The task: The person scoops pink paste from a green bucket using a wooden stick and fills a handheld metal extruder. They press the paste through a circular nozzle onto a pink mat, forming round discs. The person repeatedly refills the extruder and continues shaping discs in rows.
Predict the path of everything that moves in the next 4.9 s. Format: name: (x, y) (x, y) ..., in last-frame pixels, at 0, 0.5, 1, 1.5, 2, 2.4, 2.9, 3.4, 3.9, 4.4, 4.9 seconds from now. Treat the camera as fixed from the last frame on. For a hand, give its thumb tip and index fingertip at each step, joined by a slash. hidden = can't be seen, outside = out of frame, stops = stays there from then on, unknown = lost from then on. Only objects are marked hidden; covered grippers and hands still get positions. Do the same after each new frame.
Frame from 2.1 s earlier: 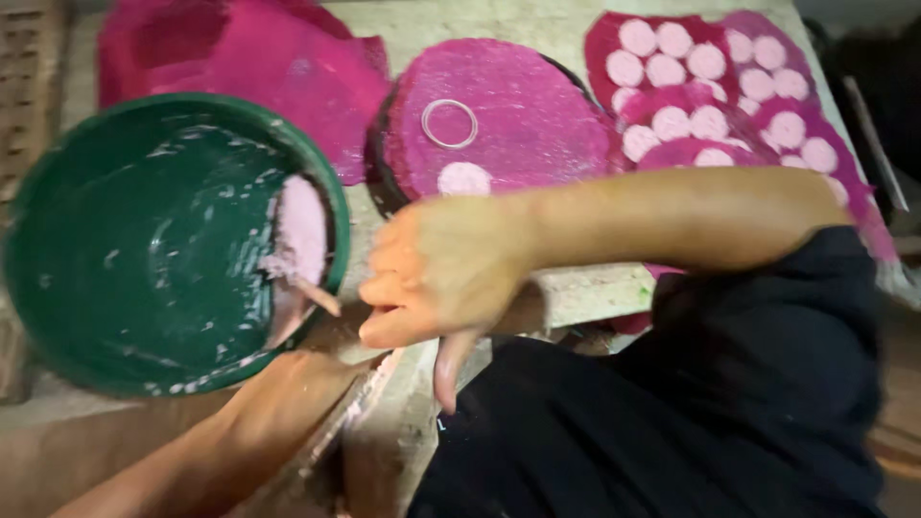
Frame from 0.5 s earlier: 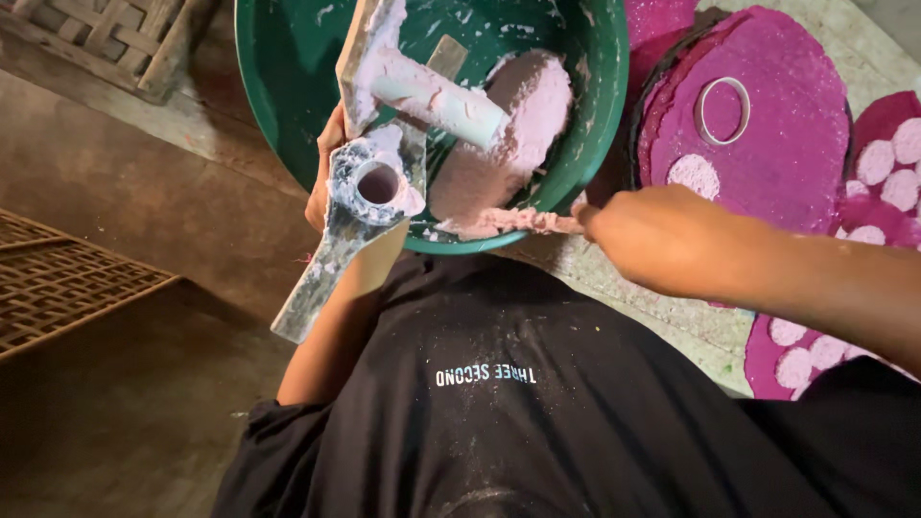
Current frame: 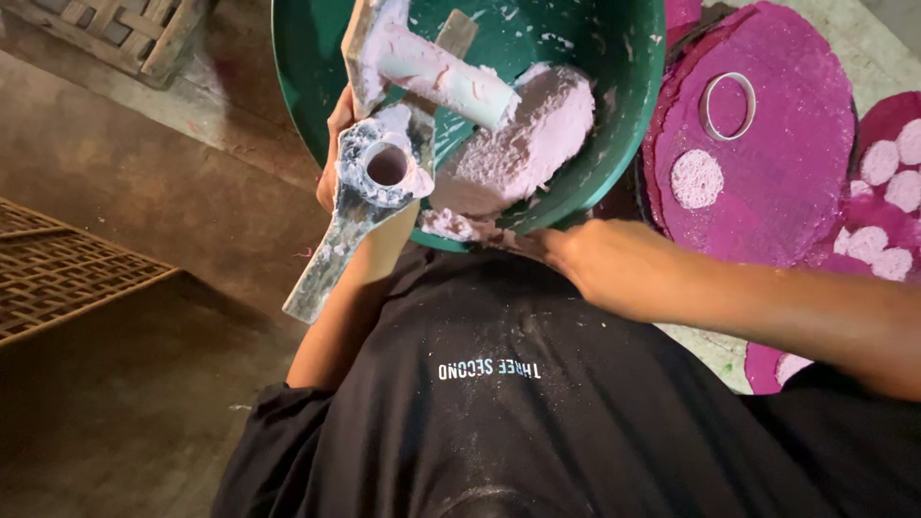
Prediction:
extruder barrel half with brass nozzle: (378, 176) (378, 170) (375, 170) (372, 166) (364, 159) (366, 154) (366, 148) (364, 143) (315, 125) (424, 152) (366, 122)
extruder plunger with wooden handle: (403, 60) (411, 56) (403, 54) (400, 55) (388, 38) (388, 37) (390, 32) (385, 24) outside (522, 59) outside
wooden stick: (497, 236) (483, 179) (466, 182) (457, 166) (466, 154) (473, 145) (483, 134) (504, 127) (531, 119) (515, 162) (484, 90)
left hand: (391, 106)/(351, 72) (403, 120)/(357, 77) (410, 115)/(361, 70) (407, 112)/(357, 68) (403, 100)/(354, 56) (405, 100)/(355, 57) (404, 97)/(352, 55) (399, 94)/(348, 56) (373, 78)/(308, 25) (470, 159)/(464, 78) (430, 85)/(389, 2)
right hand: (556, 254)/(531, 232) (532, 198)/(515, 170) (509, 201)/(496, 182) (486, 188)/(468, 160) (516, 144)/(520, 137) (524, 127)/(529, 118) (514, 146)/(515, 138) (540, 124)/(543, 106) (594, 138)/(580, 134) (539, 173)/(542, 149) (564, 189)/(543, 161)

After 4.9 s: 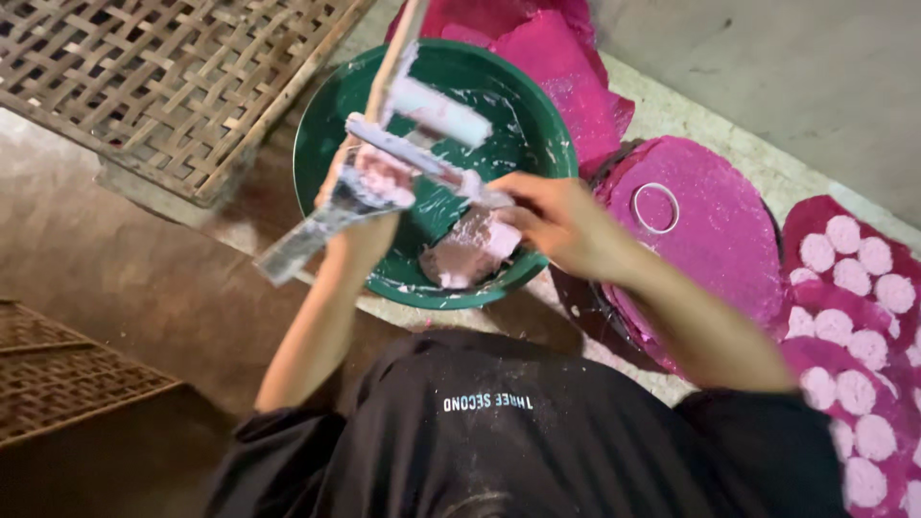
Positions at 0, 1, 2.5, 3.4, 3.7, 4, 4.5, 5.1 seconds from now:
extruder barrel half with brass nozzle: (363, 191) (387, 151) (406, 201) (376, 160) (293, 152) (519, 253) (569, 332) (754, 323)
extruder plunger with wooden handle: (403, 95) (401, 30) (477, 133) (398, 49) (313, 33) (634, 184) (727, 391) (859, 348)
wooden stick: (446, 173) (458, 160) (454, 213) (439, 194) (473, 219) (464, 223) (447, 232) (447, 232)
left hand: (406, 165)/(379, 119) (412, 152)/(392, 114) (442, 213)/(435, 150) (399, 149)/(364, 109) (355, 178)/(343, 137) (518, 299)/(549, 257) (600, 349)/(597, 313) (765, 361)/(785, 340)
right hand: (499, 216)/(483, 200) (493, 195)/(483, 157) (486, 226)/(487, 208) (484, 234)/(463, 195) (515, 247)/(507, 203) (660, 230)/(677, 99) (714, 437)/(755, 380) (835, 398)/(911, 330)

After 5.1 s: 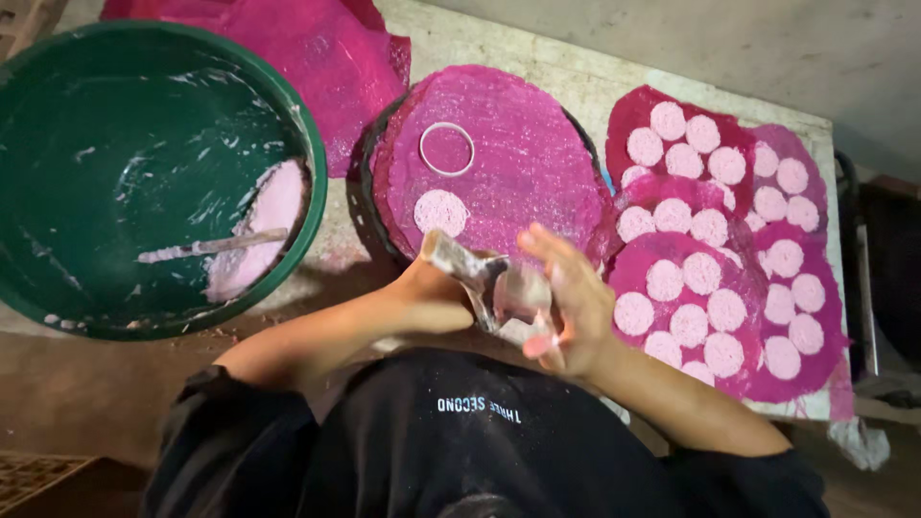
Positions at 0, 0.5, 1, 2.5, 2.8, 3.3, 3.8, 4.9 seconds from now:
extruder barrel half with brass nozzle: (478, 281) (501, 213) (578, 199) (450, 182) (449, 192) (442, 175) (442, 167) (582, 172)
extruder plunger with wooden handle: (524, 299) (555, 230) (632, 228) (481, 160) (473, 169) (469, 158) (468, 151) (633, 177)
white ring mold: (446, 148) (446, 148) (446, 148) (446, 148) (446, 148) (446, 148) (446, 148) (422, 149)
left hand: (494, 320)/(515, 288) (436, 193)/(442, 144) (431, 212)/(388, 163) (363, 103)/(384, 93) (361, 116)/(379, 109) (361, 82)/(382, 93) (361, 86)/(383, 93) (424, 179)/(383, 114)
right hand: (524, 358)/(553, 268) (531, 324)/(536, 275) (574, 289)/(560, 250) (528, 172)/(513, 213) (514, 179)/(519, 238) (502, 175)/(500, 206) (506, 166)/(519, 214) (647, 224)/(581, 215)

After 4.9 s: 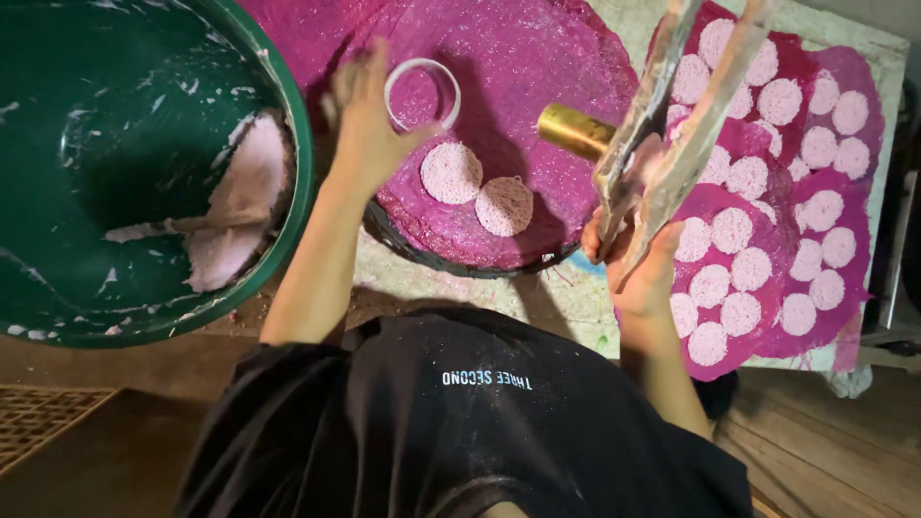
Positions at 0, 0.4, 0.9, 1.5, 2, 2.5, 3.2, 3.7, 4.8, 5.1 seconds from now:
extruder barrel half with brass nozzle: (619, 151) (642, 166) (605, 162) (451, 162) (441, 167) (416, 164) (579, 158) (616, 191) (618, 199) (613, 203)
extruder plunger with wooden handle: (684, 165) (697, 182) (661, 171) (478, 129) (456, 139) (433, 138) (618, 147) (652, 181) (654, 186) (648, 189)
white ring mold: (422, 96) (420, 122) (429, 162) (427, 177) (427, 177) (427, 177) (428, 160) (418, 160) stops
left hand: (424, 135)/(371, 51) (391, 171)/(340, 122) (426, 201)/(431, 190) (295, 47)/(351, 65) (304, 75)/(341, 96) (277, 58)/(322, 86) (422, 197)/(413, 175) (383, 172)/(395, 150) (377, 195)/(393, 167) (385, 197)/(396, 165)
right hand: (691, 232)/(610, 201) (701, 247)/(624, 216) (670, 234)/(594, 218) (528, 138)/(543, 192) (497, 150)/(530, 191) (479, 155)/(488, 172) (647, 209)/(586, 222) (661, 254)/(596, 251) (656, 258)/(596, 253) (651, 262)/(591, 253)

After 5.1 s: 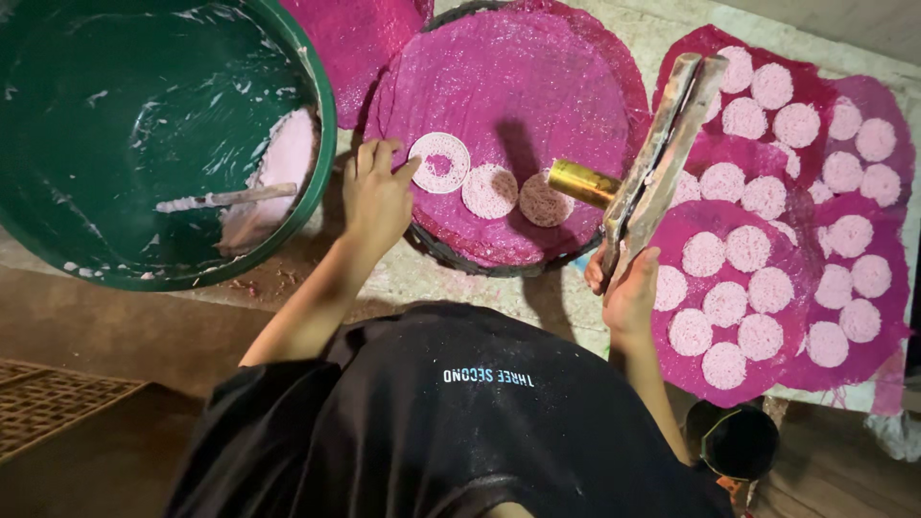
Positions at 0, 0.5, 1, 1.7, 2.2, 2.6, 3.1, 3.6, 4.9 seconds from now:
extruder barrel half with brass nozzle: (625, 199) (443, 305) outside outside (38, 301) (34, 301) (12, 289) outside (24, 273)
extruder plunger with wooden handle: (659, 184) (476, 280) outside outside outside outside outside outside (4, 171)
wooden stick: (226, 199) (226, 199) (226, 199) (226, 199) (226, 173) (213, 201) (198, 234) (88, 266) (3, 291)
left hand: (406, 193)/(418, 163) (437, 275)/(466, 232) (258, 468)/(298, 433) (13, 327)/(14, 286) (52, 243)/(38, 224) (67, 250)/(56, 223) (68, 261)/(62, 222) (32, 259)/outside (89, 275)/outside
right hand: (664, 255)/(605, 251) (518, 337)/(532, 283) outside/(341, 465) (0, 161)/outside (193, 197)/(197, 184) (248, 158)/(263, 155) (232, 241)/(228, 229) (123, 270)/(126, 273) (49, 310)/(20, 298)

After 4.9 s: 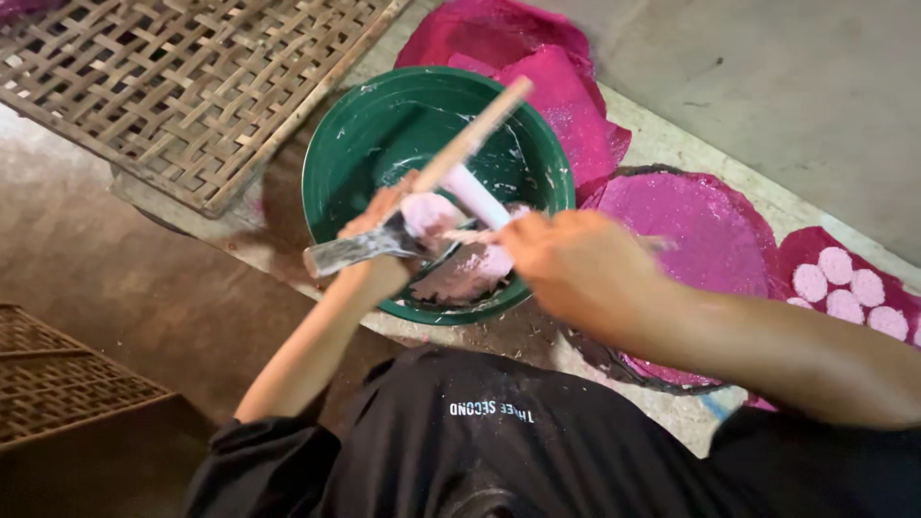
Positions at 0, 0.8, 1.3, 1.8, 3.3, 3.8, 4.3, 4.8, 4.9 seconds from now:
extruder barrel half with brass nozzle: (406, 233) (396, 225) (387, 203) (387, 172) (607, 324) (692, 308) (660, 244) stops
extruder plunger with wooden handle: (450, 165) (446, 134) (419, 125) (399, 74) (688, 320) (744, 300) (698, 240) (712, 240) (710, 247)
wooden stick: (497, 237) (500, 182) (496, 208) (479, 237) (453, 260) stops
left hand: (444, 251)/(423, 174) (421, 199)/(392, 141) (430, 203)/(404, 149) (423, 161)/(379, 104) (644, 357)/(647, 335) (665, 189)/(725, 184) (616, 136)/(648, 156) (614, 141)/(657, 162) (627, 175)/(651, 201)
right hand: (538, 259)/(521, 245) (605, 217)/(578, 203) (549, 235)/(535, 217) (514, 262)/(494, 228) (681, 352)/(714, 290) (769, 337)/(694, 351) (737, 272)/(694, 312) (757, 270)/(701, 305) (761, 278)/(702, 307)

